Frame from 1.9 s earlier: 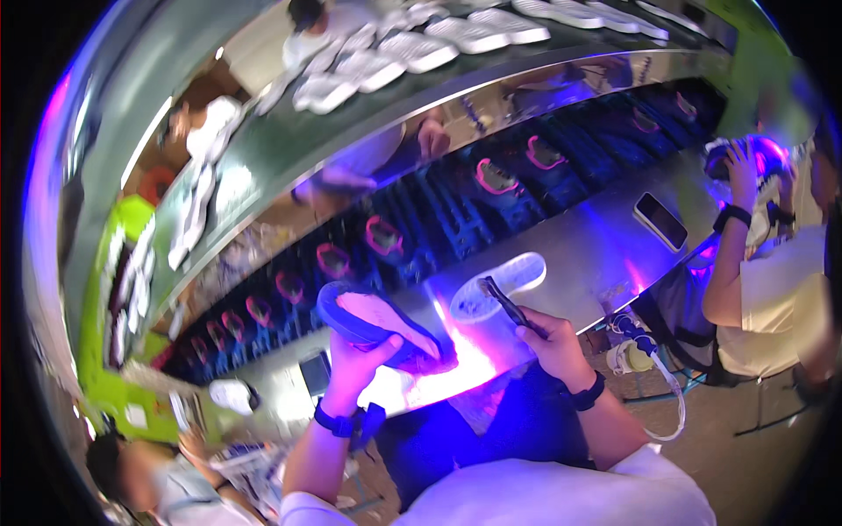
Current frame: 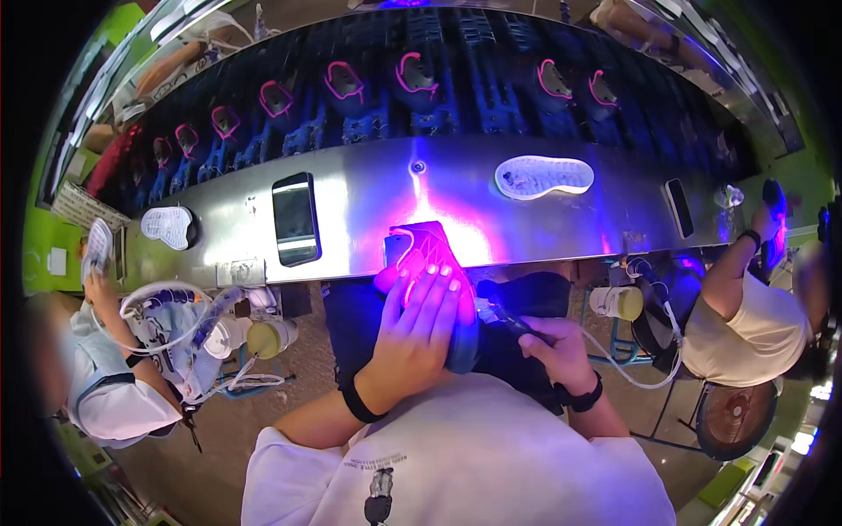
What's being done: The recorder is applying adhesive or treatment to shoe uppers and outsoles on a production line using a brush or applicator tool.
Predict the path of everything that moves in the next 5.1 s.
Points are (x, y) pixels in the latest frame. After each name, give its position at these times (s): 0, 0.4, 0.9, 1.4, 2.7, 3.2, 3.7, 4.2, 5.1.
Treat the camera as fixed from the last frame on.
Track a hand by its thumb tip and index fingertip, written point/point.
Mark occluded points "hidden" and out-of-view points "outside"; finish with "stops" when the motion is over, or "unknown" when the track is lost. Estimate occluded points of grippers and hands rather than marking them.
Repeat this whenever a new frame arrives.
black adhesive brush: (513, 323) (541, 333) (577, 285) (568, 227) (556, 278) (575, 298) (586, 292) (588, 257) (576, 248)
dark shoe upper with pink trim: (434, 289) (470, 274) (489, 230) (479, 191) (501, 274) (502, 249) (483, 256) (485, 268) (518, 260)
left hand: (459, 335)/(456, 287) (497, 307)/(490, 247) (522, 262)/(498, 194) (485, 237)/(470, 156) (512, 285)/(489, 248) (514, 250)/(496, 221) (486, 246)/(477, 226) (454, 245)/(478, 256) (488, 228)/(518, 241)
right hand: (519, 339)/(512, 320) (543, 355)/(534, 337) (573, 306)/(576, 283) (560, 247)/(561, 220) (563, 299)/(556, 279) (588, 314)/(579, 297) (599, 315)/(595, 290) (602, 280)/(599, 248) (578, 264)/(575, 241)

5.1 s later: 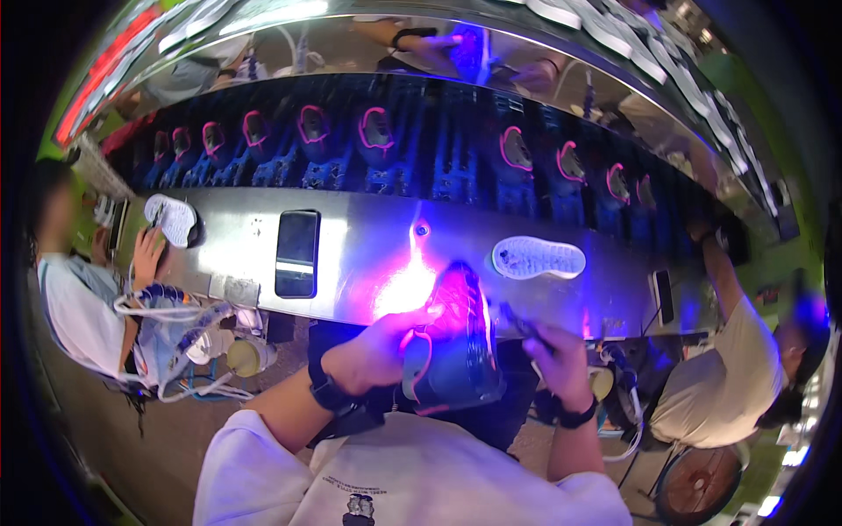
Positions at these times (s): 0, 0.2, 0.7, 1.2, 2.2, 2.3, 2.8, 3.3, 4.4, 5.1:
black adhesive brush: (524, 327) (513, 287) (581, 274) (554, 274) (571, 273) (577, 275) (568, 275) (553, 282) (565, 277) (497, 309)
dark shoe upper with pink trim: (454, 342) (452, 306) (410, 206) (391, 141) (464, 146) stops
dark shoe upper with pink trim: (514, 153) (514, 153) (514, 153) (514, 153) (514, 153) (514, 153) (514, 153) (463, 141) (476, 239) (431, 354)
left hand: (430, 309)/(463, 318) (450, 340)/(461, 272) (428, 179)/(412, 173) (424, 122)/(400, 119) outside outside (499, 223)/(481, 215) (485, 119)/(460, 123) (480, 244)/(469, 216) (446, 393)/(439, 359)
right hand: (523, 343)/(524, 321) (513, 317)/(518, 293) (580, 305)/(579, 284) (547, 301)/(558, 280) (559, 293)/(569, 275) (563, 296)/(572, 278) (556, 300)/(562, 282) (547, 308)/(554, 290) (555, 302)/(558, 282) (499, 325)/(500, 307)

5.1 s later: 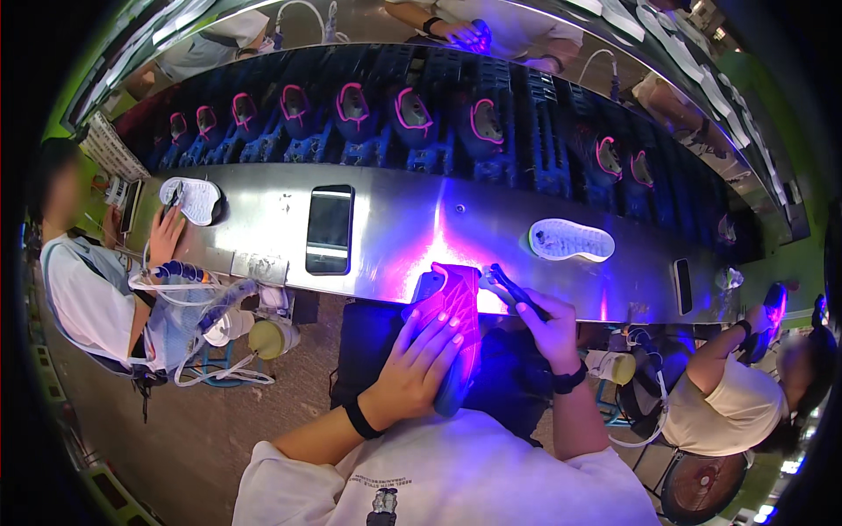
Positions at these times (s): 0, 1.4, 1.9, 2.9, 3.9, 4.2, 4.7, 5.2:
black adhesive brush: (516, 292) (537, 372) (559, 381) (577, 284) (584, 316) (582, 330) (595, 349) (625, 331)
dark shoe upper with pink trim: (447, 335) (482, 328) (518, 316) (514, 267) (533, 333) (532, 301) (524, 295) (530, 317)
left hand: (462, 381)/(458, 338) (492, 373)/(510, 326) (545, 337)/(546, 289) (489, 306)/(511, 221) (550, 343)/(532, 308) (550, 307)/(534, 278) (536, 290)/(528, 275) (521, 286)/(534, 295)
right hand: (518, 308)/(519, 290) (545, 390)/(542, 371) (555, 400)/(554, 383) (580, 304)/(577, 285) (583, 333)/(584, 317) (587, 344)/(584, 328) (597, 368)/(599, 349) (628, 351)/(634, 327)

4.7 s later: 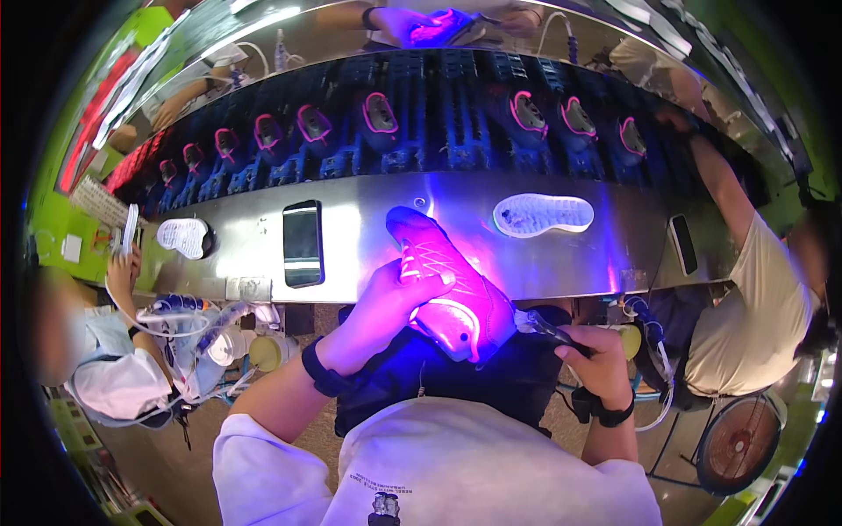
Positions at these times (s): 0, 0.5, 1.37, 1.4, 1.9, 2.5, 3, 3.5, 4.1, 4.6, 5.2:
black adhesive brush: (553, 331) (569, 313) (546, 306) (549, 307) (540, 284) (602, 240) (587, 256) (573, 313) (566, 297) (605, 249) (601, 238)
dark shoe upper with pink trim: (450, 284) (449, 320) (458, 298) (461, 296) (491, 249) (551, 276) (544, 279) (538, 296) (530, 217) (433, 125) (465, 122)
left hand: (447, 280)/(448, 262) (420, 280)/(451, 284) (432, 285)/(484, 302) (435, 283)/(486, 299) (473, 290)/(473, 224) (534, 336)/(523, 238) (533, 327)/(522, 243) (517, 310)/(515, 262) (498, 210)/(491, 195) (435, 106)/(418, 113) (498, 105)/(484, 111)
right hand: (556, 353)/(557, 331) (578, 336)/(579, 308) (536, 316)/(536, 289) (537, 320)/(538, 294) (542, 304)/(542, 281) (608, 262)/(613, 236) (598, 281)/(604, 255) (579, 327)/(581, 305) (571, 317)/(573, 297) (602, 271)/(601, 253) (597, 261)/(598, 241)

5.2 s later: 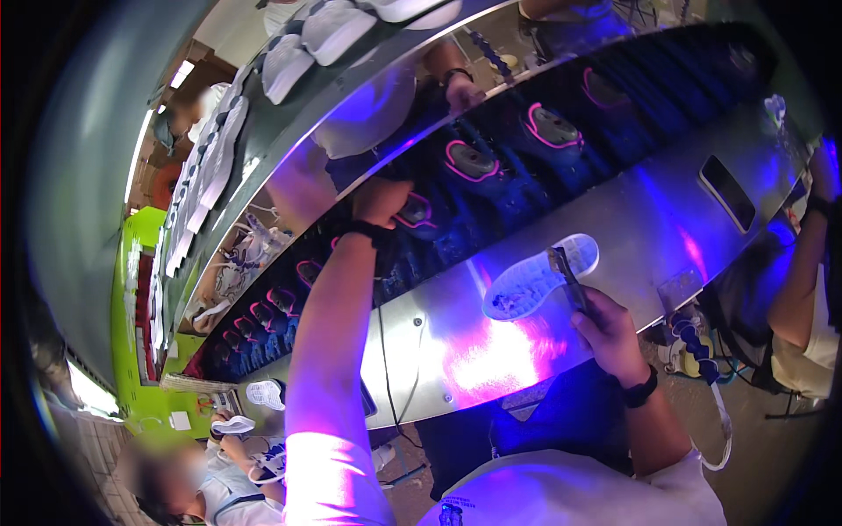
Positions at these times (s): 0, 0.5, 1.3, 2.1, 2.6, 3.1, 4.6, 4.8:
black adhesive brush: (574, 285) (574, 279) (569, 345) (521, 370) (533, 388) (567, 420) (590, 327) (568, 336)
dark shoe upper with pink trim: (416, 214) (467, 173) (390, 414) (459, 434) (470, 427) (469, 436) (473, 352) (475, 369)
left hand: (408, 186)/(405, 198) (463, 149)/(441, 152) (453, 395)/(401, 358) (491, 459)/(479, 439) (495, 461)/(489, 438) (503, 457)/(493, 429) (502, 378)/(465, 310) (492, 394)/(461, 327)
right hand: (575, 318)/(572, 289) (572, 312)/(569, 283) (573, 362)/(564, 332) (527, 385)/(521, 365) (542, 401)/(533, 378) (575, 434)/(566, 412) (594, 350)/(582, 321) (578, 360)/(567, 339)

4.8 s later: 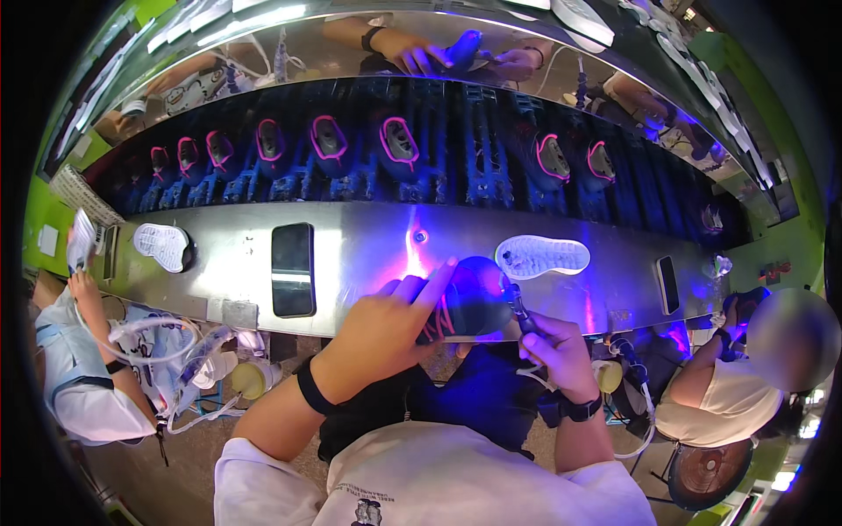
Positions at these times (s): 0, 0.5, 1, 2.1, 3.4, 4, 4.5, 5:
black adhesive brush: (521, 314) (553, 333) (538, 342) (556, 379) (550, 341) (552, 299) (557, 310) (577, 276)
dark shoe upper with pink trim: (463, 301) (484, 365) (492, 359) (492, 355) (468, 356) (499, 352) (466, 258) (419, 149)
left hand: (431, 341)/(447, 260) (486, 424)/(493, 332) (498, 379)/(483, 332) (501, 368)/(486, 324) (445, 344)/(503, 365) (481, 345)/(505, 323) (465, 250)/(451, 213) (434, 124)/(416, 123)
right hand: (526, 338)/(515, 318) (557, 358)/(552, 322) (539, 363)/(537, 340) (564, 398)/(558, 370) (559, 356)/(557, 329) (553, 318)/(552, 295) (559, 325)/(564, 300) (572, 301)/(577, 277)

